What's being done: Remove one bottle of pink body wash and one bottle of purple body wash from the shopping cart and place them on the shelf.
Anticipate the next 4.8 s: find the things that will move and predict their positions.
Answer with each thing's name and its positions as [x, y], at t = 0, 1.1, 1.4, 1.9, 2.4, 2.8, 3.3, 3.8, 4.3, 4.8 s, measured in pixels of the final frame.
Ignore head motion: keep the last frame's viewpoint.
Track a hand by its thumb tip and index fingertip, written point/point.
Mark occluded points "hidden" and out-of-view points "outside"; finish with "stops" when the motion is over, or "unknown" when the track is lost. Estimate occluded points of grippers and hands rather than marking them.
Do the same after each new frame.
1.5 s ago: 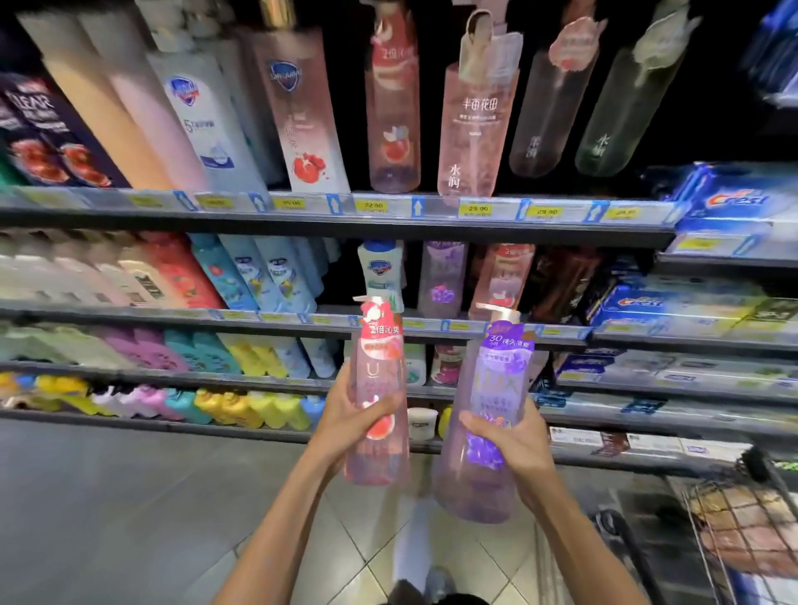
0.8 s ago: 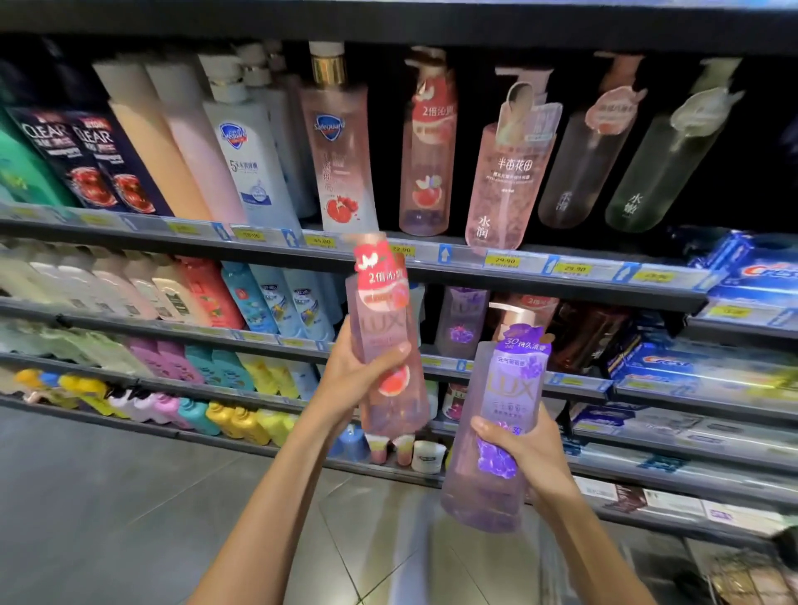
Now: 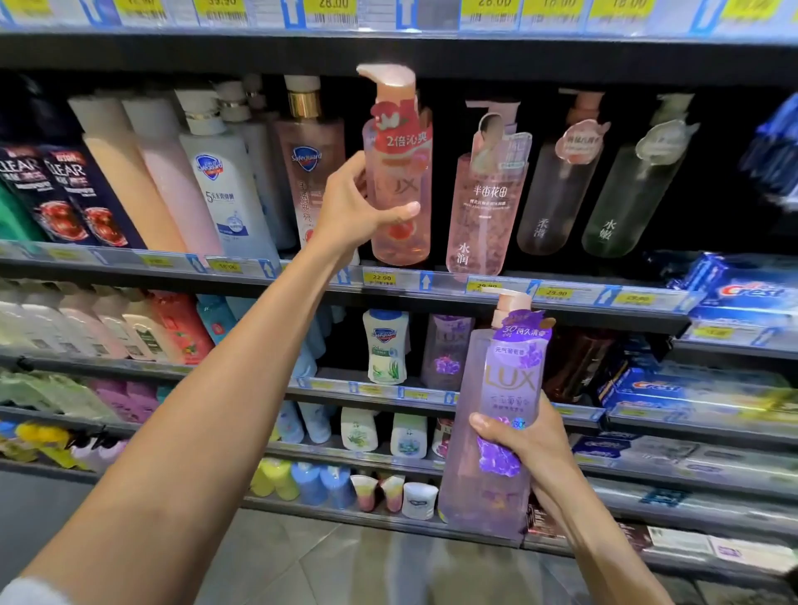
pink LUX body wash bottle with red tag: [398, 178] [399, 194] stops
purple LUX body wash bottle: [496, 422] [475, 431] [475, 432] [479, 431] [492, 423] [491, 415] [454, 376] [454, 353] [451, 346] [446, 349]
left hand: [421, 209]/[394, 169] [410, 227]/[380, 213] [409, 233]/[378, 214] [402, 241]/[370, 212] [393, 423]/[413, 398] [408, 407]/[419, 390] [404, 405]/[411, 386] stops
right hand: [472, 431]/[487, 386] [447, 445]/[466, 398] [451, 445]/[469, 401] [455, 442]/[474, 402] [472, 436]/[496, 403] [471, 420]/[494, 399] [428, 389]/[455, 354] [427, 367]/[460, 331] [425, 360]/[455, 327] [423, 362]/[447, 338]

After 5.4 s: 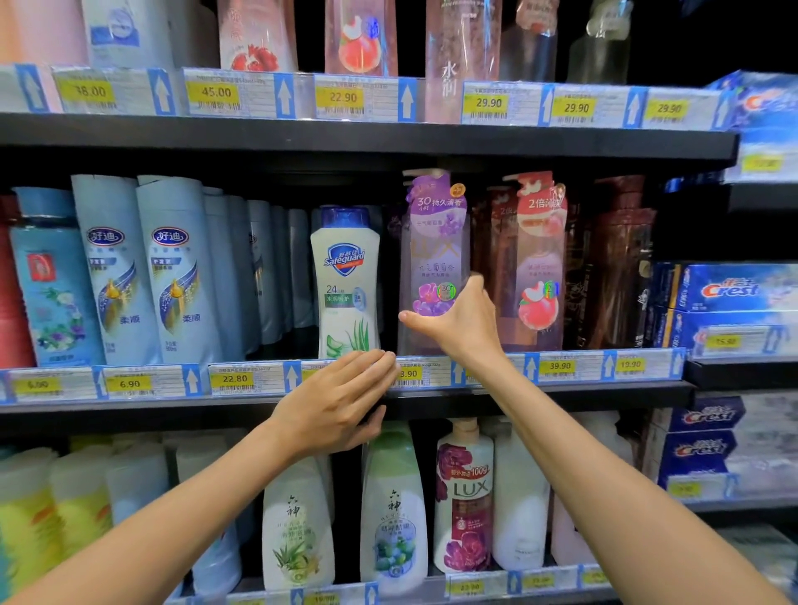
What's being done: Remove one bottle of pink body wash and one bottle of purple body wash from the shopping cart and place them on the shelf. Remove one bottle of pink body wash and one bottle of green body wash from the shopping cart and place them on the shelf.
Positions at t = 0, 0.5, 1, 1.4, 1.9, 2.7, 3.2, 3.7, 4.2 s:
left hand: [382, 397]/[392, 360] [383, 397]/[392, 359] [382, 382]/[394, 353] [428, 358]/[413, 322] unknown
right hand: [399, 312]/[455, 288] [402, 314]/[454, 296] [436, 317]/[470, 286] [663, 395]/[625, 374] unknown

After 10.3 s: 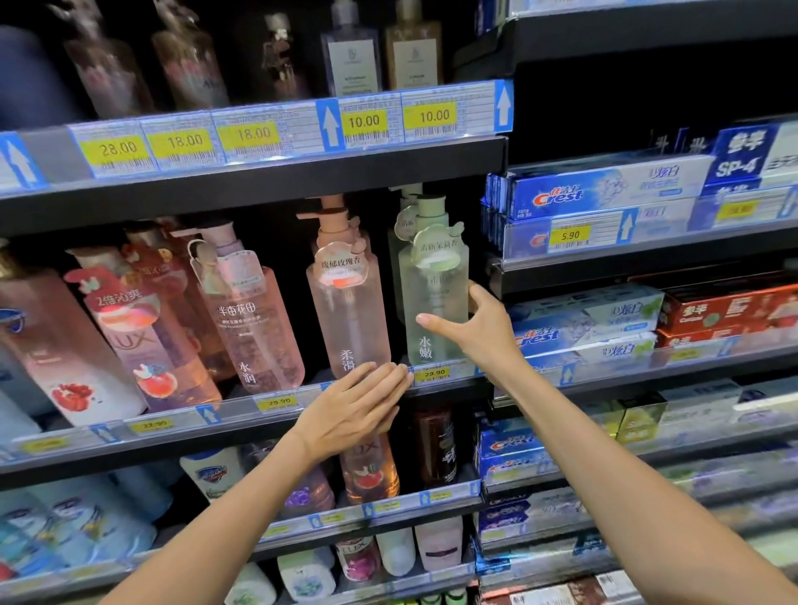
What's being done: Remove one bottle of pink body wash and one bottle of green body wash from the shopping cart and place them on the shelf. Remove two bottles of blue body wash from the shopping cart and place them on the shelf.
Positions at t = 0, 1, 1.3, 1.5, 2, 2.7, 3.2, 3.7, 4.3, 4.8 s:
left hand: [398, 400]/[408, 367] [397, 397]/[406, 364] [389, 401]/[397, 364] [418, 458]/[418, 426] outside outside outside outside outside outside
right hand: [415, 315]/[446, 286] [417, 320]/[435, 295] [442, 344]/[466, 309] [522, 455]/[523, 419] outside unknown

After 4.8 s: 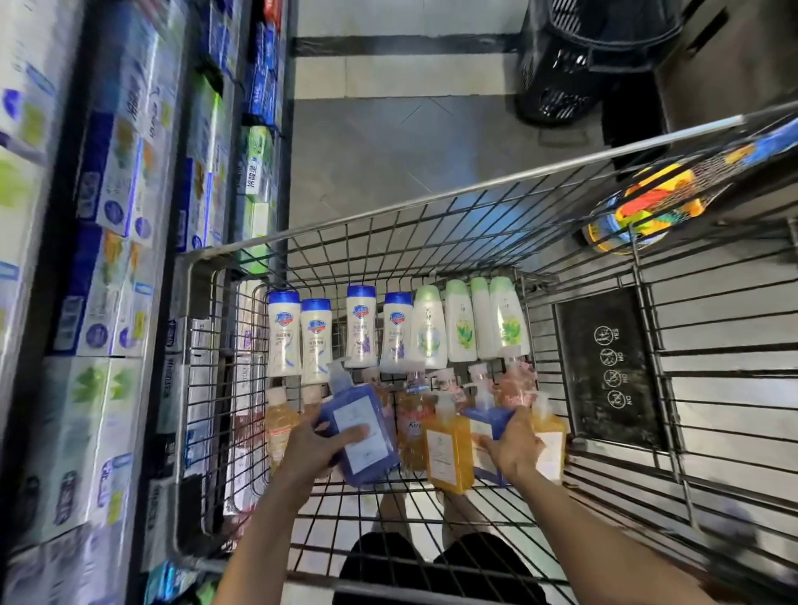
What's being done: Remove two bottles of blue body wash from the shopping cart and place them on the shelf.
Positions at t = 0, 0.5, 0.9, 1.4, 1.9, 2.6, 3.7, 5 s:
blue square pump bottle with white label: [359, 430] [323, 437] [254, 459] outside hidden hidden hidden hidden
blue square pump bottle with white label: [489, 438] [478, 418] [408, 438] outside hidden hidden hidden hidden
left hand: [366, 432]/[349, 411] [328, 426]/[340, 410] [262, 451]/[272, 413] outside unknown
right hand: [475, 437]/[503, 418] [480, 405]/[477, 386] [398, 418]/[384, 411] outside unknown

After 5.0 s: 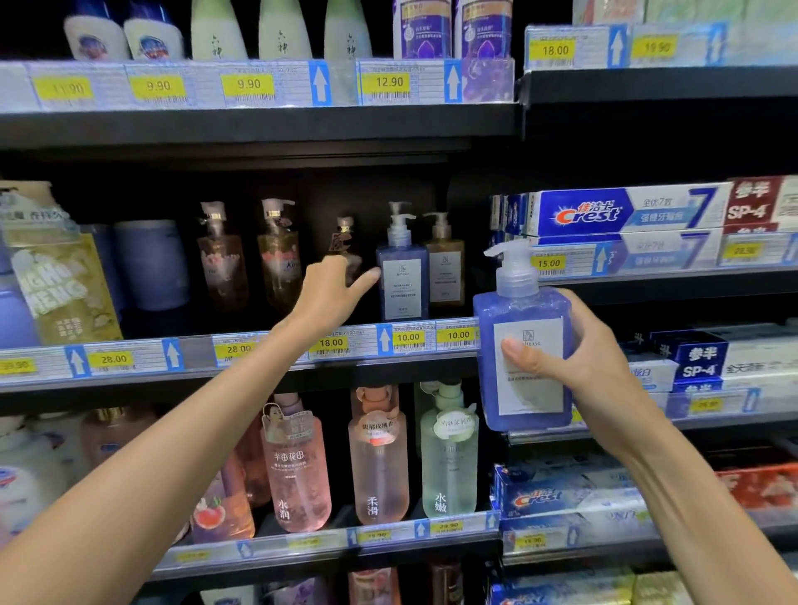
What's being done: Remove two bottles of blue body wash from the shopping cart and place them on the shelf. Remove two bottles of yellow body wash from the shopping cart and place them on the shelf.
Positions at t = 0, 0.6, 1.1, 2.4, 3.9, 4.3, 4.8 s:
blue square pump bottle with white label: [525, 355] [422, 251] [419, 283] [407, 283] hidden hidden hidden
left hand: [377, 271]/[357, 258] [391, 368]/[402, 334] [391, 366]/[403, 332] [387, 364]/[399, 336] outside outside outside
right hand: [506, 348]/[513, 302] [400, 261]/[432, 202] [406, 288]/[422, 279] [407, 288]/[429, 284] unknown

